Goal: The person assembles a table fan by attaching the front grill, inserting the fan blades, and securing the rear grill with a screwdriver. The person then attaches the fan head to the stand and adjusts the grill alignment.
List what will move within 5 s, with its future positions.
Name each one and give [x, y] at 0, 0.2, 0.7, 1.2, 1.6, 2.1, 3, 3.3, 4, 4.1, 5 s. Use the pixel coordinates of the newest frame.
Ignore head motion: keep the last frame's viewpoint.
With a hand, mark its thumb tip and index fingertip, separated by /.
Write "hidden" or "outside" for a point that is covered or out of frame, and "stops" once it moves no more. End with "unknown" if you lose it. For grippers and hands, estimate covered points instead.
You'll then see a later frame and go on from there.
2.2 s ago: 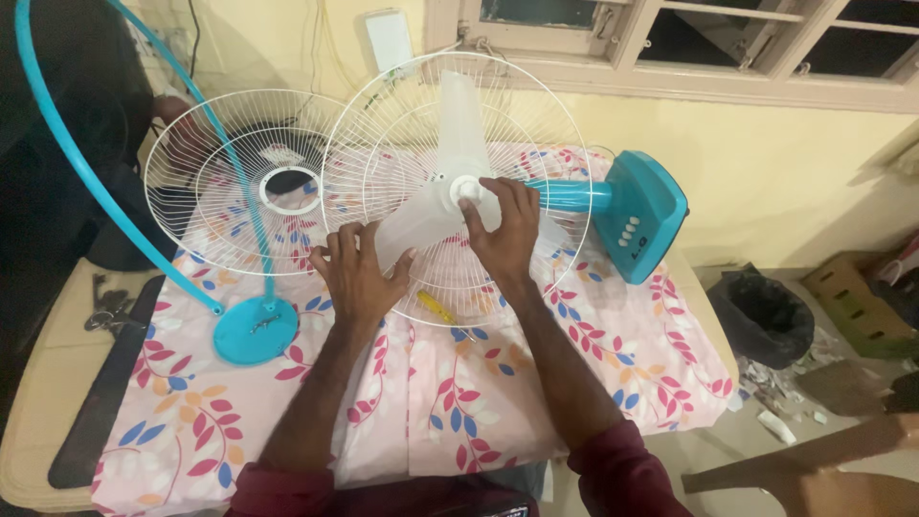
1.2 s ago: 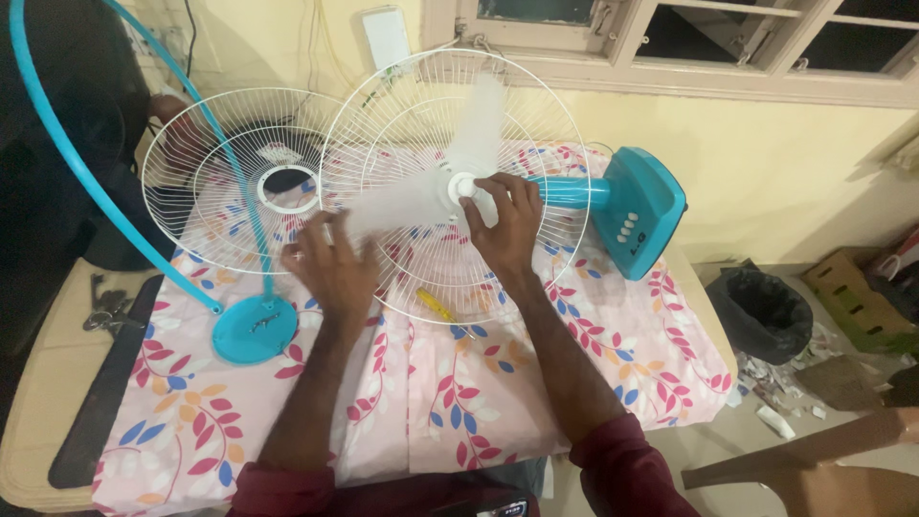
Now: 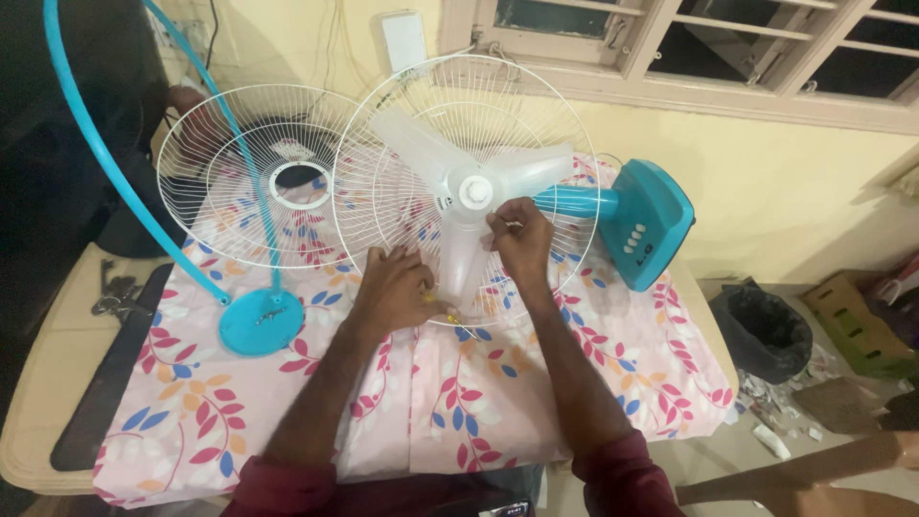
yellow screwdriver: [449, 314] [449, 314] [449, 314] [449, 314] [449, 314] [432, 301] [450, 314] [410, 362] stops
left hand: [451, 316]/[425, 292] [450, 304]/[427, 286] [434, 289]/[425, 289] [440, 304]/[411, 297] [423, 283]/[409, 282] [392, 267]/[390, 257] [386, 245]/[387, 240] [383, 248]/[387, 238] [393, 243]/[370, 214] [388, 240]/[370, 217] [390, 248]/[377, 214]
right hand: [490, 215]/[500, 212] [489, 215]/[498, 215] [487, 215]/[496, 217] [481, 219]/[489, 223] [482, 216]/[488, 223] [429, 312]/[437, 297] [439, 302]/[433, 281] [423, 304]/[416, 291] [486, 222]/[518, 182] [488, 221]/[519, 182] [463, 246]/[472, 231]

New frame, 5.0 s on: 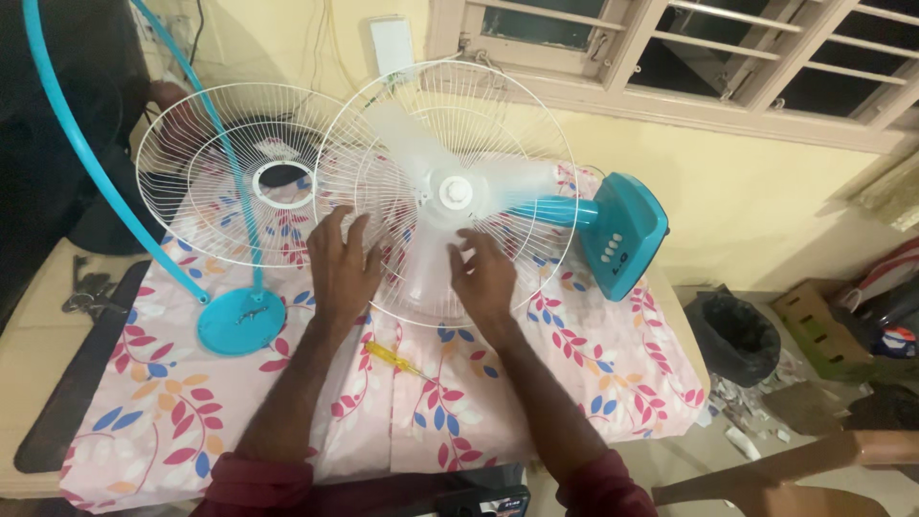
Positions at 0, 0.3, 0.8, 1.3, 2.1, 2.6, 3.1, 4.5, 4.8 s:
left hand: [377, 248]/[364, 214] [408, 259]/[387, 224] [377, 244]/[367, 218] [387, 249]/[379, 222] [387, 242]/[374, 220] [385, 241]/[369, 219] [397, 252]/[373, 220] [434, 293]/[402, 230] [414, 268]/[387, 226]
right hand: [449, 248]/[458, 232] [437, 253]/[441, 231] [476, 235]/[489, 239] [461, 236]/[478, 214] [477, 235]/[500, 215] [434, 251]/[442, 254] [472, 231]/[518, 195] [451, 201]/[465, 185] [476, 203]/[474, 182]

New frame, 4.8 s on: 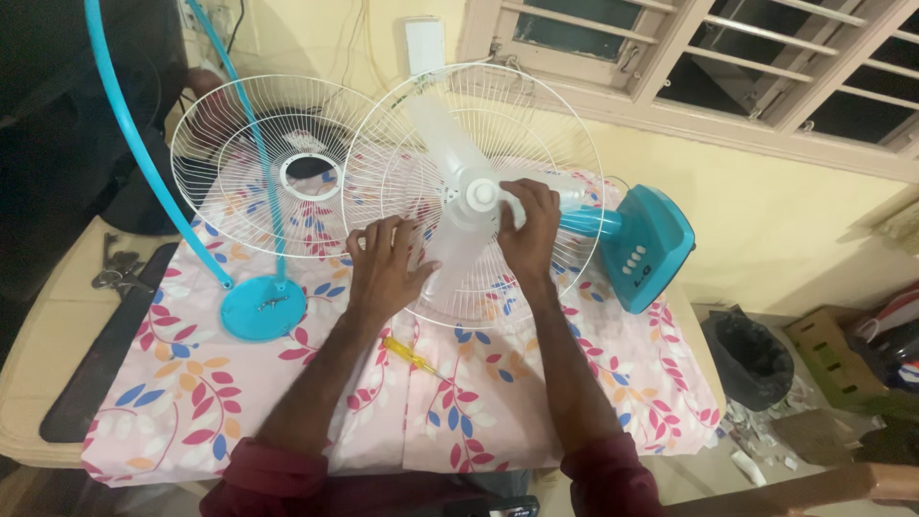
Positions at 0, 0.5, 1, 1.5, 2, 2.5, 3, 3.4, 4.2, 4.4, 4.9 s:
left hand: [437, 266]/[413, 222] [416, 247]/[401, 219] [415, 250]/[401, 221] [416, 248]/[400, 219] [414, 248]/[399, 219] [444, 279]/[417, 227] [406, 238]/[377, 211] [389, 235]/[377, 216] [410, 245]/[408, 238] [437, 277]/[435, 275] [443, 284]/[419, 227]
right hand: [503, 205]/[503, 185] [487, 209]/[506, 182] [494, 204]/[515, 186] [493, 202]/[511, 183] [486, 202]/[502, 188] [482, 203]/[481, 177] [477, 200]/[487, 182] [504, 218]/[521, 195] [486, 225]/[501, 203] [473, 202]/[491, 175] [468, 197]/[492, 194]

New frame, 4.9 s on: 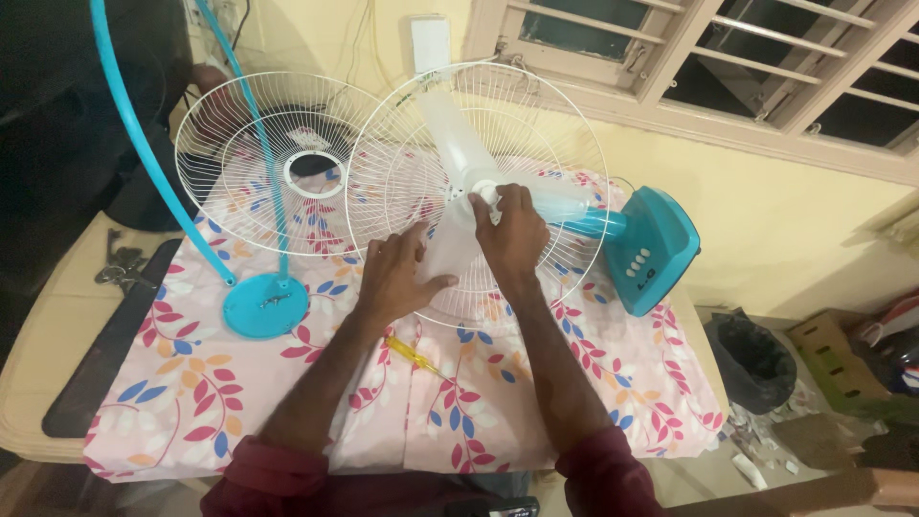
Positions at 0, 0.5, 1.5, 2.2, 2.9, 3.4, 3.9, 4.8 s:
left hand: [448, 285]/[424, 227] [413, 242]/[390, 210] [429, 253]/[420, 227] [446, 269]/[429, 222] [478, 313]/[478, 295] [475, 317]/[451, 269] [427, 272]/[409, 224] [379, 232]/[369, 223]
right hand: [474, 198]/[498, 196] [485, 206]/[477, 183] [476, 202]/[496, 191] [473, 193]/[494, 189] [471, 193]/[496, 190] [478, 200]/[487, 181] stops

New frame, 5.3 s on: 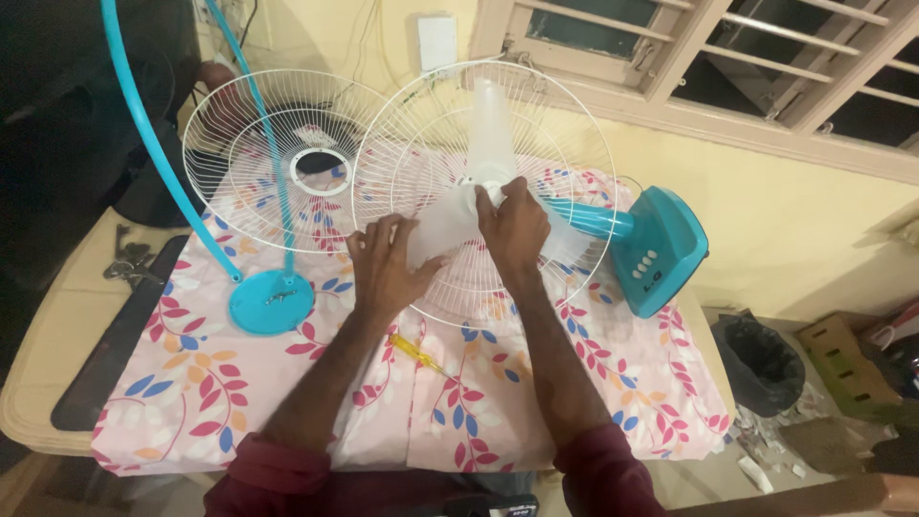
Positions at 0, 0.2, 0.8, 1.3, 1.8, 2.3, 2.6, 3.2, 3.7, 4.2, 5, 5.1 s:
left hand: [443, 260]/[416, 223] [425, 251]/[409, 216] [407, 247]/[405, 220] [395, 233]/[385, 230] [404, 238]/[401, 227] [460, 284]/[428, 227] [442, 265]/[420, 218] [422, 253]/[410, 227] [413, 244]/[398, 228] [405, 240]/[394, 229] [438, 258]/[411, 223] [437, 255]/[411, 225]
right hand: [479, 189]/[506, 193] [476, 189]/[506, 199] [481, 196]/[496, 193] [484, 204]/[491, 186] [513, 207]/[525, 217] [492, 218]/[500, 225] [483, 193]/[513, 191] [479, 184]/[500, 189] [476, 195]/[496, 193] [479, 205]/[489, 194] [484, 181]/[502, 183] [484, 180]/[498, 185]

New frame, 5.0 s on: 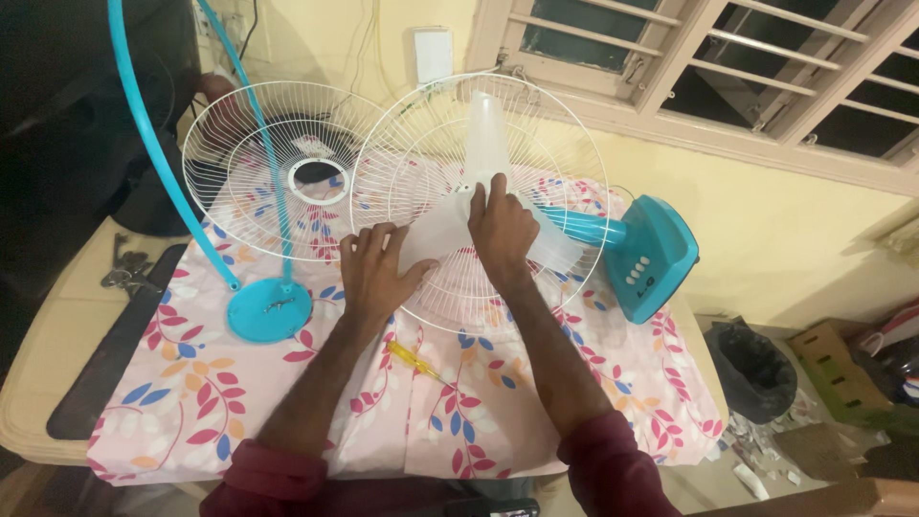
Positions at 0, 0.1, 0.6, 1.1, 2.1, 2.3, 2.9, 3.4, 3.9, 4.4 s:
left hand: [434, 264]/[407, 228] [433, 260]/[406, 230] [420, 250]/[394, 233] [413, 244]/[396, 236] [440, 276]/[413, 235] [439, 270]/[415, 230] [441, 280]/[419, 237] [415, 280]/[396, 233] stops
right hand: [479, 188]/[497, 190] [478, 187]/[492, 191] [471, 194]/[486, 198] [472, 205]/[483, 199] [476, 170]/[500, 170] [475, 164]/[501, 167] [469, 169]/[492, 174] [469, 186]/[483, 188] [467, 188]/[486, 186] [475, 222]/[493, 197]

